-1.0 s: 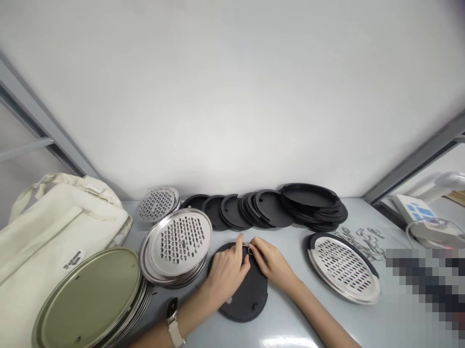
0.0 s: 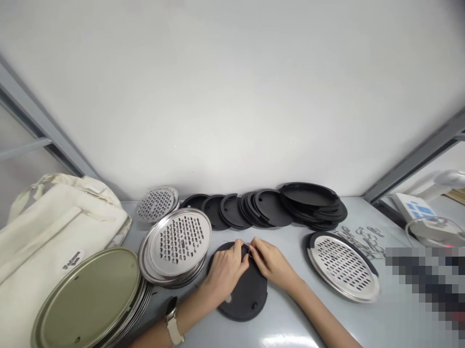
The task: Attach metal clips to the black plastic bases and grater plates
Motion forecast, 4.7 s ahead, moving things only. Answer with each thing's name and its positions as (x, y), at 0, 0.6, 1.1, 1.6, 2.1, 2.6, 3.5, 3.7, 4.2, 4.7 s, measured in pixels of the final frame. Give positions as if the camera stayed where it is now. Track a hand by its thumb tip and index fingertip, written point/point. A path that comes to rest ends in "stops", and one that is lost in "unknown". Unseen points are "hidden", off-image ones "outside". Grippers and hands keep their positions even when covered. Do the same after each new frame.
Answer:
black plastic base with grater plate: (238, 282) (239, 282) (239, 283) (239, 282) (238, 281) (238, 286) (240, 308) stops
small metal clip: (247, 246) (246, 245) (245, 247) (246, 247) (248, 248) (251, 253) (265, 280) stops
left hand: (243, 254)/(242, 250) (243, 255)/(241, 248) (243, 254)/(243, 248) (243, 255)/(246, 246) (244, 255)/(246, 250) (247, 260)/(252, 252) (260, 295)/(271, 284) stops
right hand: (252, 249)/(254, 256) (253, 249)/(255, 257) (254, 251)/(256, 260) (255, 251)/(256, 259) (253, 249)/(254, 257) (256, 258)/(256, 263) (267, 291)/(267, 296) (268, 293)/(268, 299) (268, 293)/(269, 299) (269, 292)/(272, 301)

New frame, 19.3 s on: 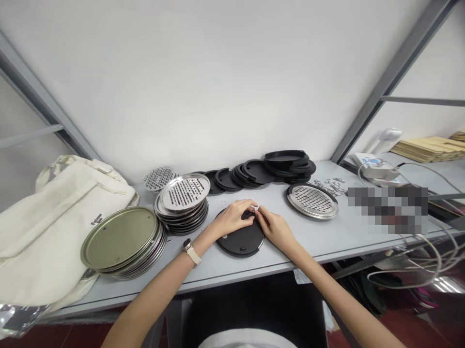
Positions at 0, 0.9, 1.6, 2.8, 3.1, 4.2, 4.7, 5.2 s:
left hand: (253, 218)/(260, 209) (254, 219)/(257, 211) (255, 218)/(257, 212) (257, 222)/(259, 207) (256, 221)/(258, 206) (257, 220)/(261, 209) (257, 219)/(260, 215) (257, 220)/(260, 218)
right hand: (258, 215)/(256, 217) (258, 215)/(253, 217) (259, 217)/(254, 219) (260, 218)/(265, 227) stops

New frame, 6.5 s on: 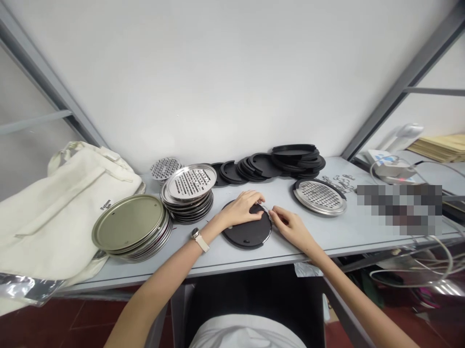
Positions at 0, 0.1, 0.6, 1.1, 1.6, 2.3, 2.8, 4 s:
left hand: (261, 212)/(266, 205) (261, 212)/(265, 205) (262, 212)/(264, 206) (262, 211)/(265, 207) (262, 211)/(265, 208) (267, 218)/(271, 208) (268, 215)/(272, 208) (258, 199)/(263, 200)
right hand: (270, 213)/(279, 223) (270, 212)/(279, 223) (272, 210)/(277, 220) (273, 210)/(274, 218) (273, 210)/(274, 218) (283, 202)/(289, 216) (286, 201)/(289, 215) (267, 220)/(264, 199)

